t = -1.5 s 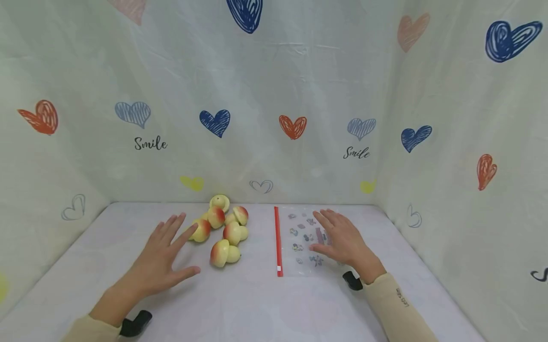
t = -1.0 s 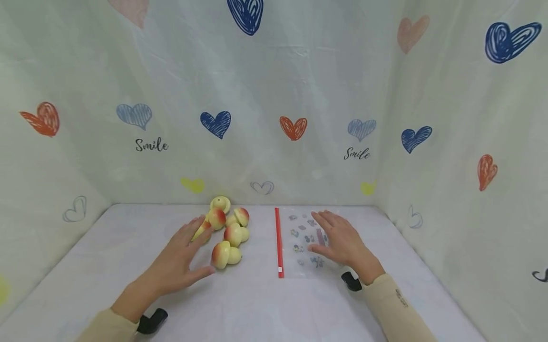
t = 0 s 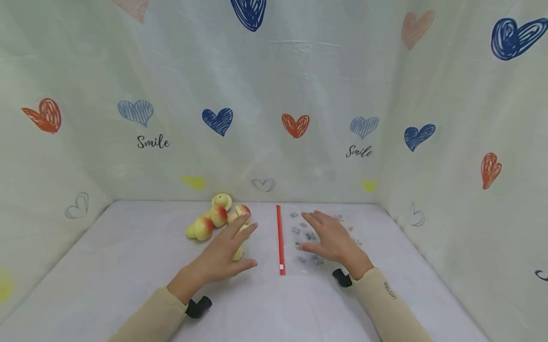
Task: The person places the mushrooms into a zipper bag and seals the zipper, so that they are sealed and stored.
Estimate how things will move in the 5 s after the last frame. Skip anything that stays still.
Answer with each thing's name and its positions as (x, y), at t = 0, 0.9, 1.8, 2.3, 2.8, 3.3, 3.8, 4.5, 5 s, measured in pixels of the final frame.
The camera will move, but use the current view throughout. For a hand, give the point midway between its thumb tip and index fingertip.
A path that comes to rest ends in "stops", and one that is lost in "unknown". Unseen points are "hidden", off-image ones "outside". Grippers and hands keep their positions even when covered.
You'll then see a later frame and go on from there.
left hand: (253, 247) (273, 246) (277, 240) (278, 239) (277, 240) (275, 241) (276, 245) (279, 246) (280, 247)
right hand: (299, 232) (294, 234) (291, 233) (288, 234) (285, 235) unknown

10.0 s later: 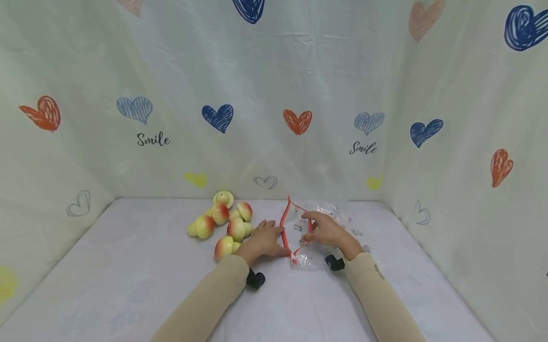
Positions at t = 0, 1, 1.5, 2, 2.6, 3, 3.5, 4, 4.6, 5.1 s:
left hand: (284, 243) (281, 244) (280, 244) (281, 243) (282, 237) (284, 237) (284, 239) (277, 243) (254, 243) (237, 246)

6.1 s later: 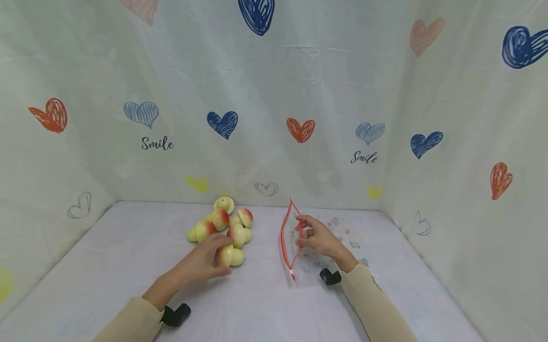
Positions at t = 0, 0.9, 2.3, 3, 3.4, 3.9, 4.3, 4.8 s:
yellow mushroom with red-tipped cap: (229, 256) (229, 255) (264, 245) (276, 242) (280, 247) stops
left hand: (227, 258) (227, 258) (262, 246) (275, 242) (279, 246) stops

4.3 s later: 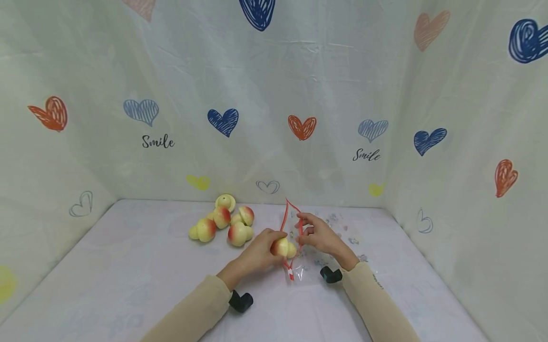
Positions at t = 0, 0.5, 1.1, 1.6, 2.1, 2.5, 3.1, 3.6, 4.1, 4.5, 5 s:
yellow mushroom with red-tipped cap: (283, 248) (285, 246) (288, 247) (290, 248) (293, 248) (294, 248) (295, 248) stops

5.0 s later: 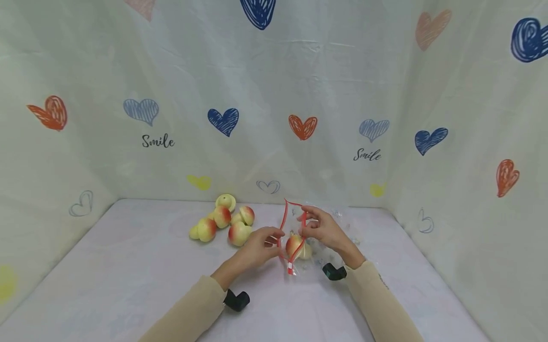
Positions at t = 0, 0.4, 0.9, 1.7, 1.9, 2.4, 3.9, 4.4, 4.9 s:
yellow mushroom with red-tipped cap: (241, 234) (241, 234) (241, 234) (241, 234) (241, 234) (241, 233) (242, 233) (244, 233) (252, 235)
left hand: (281, 245) (270, 239) (259, 236) (246, 234) (243, 234) (239, 234) (237, 233) (240, 234) (249, 236)

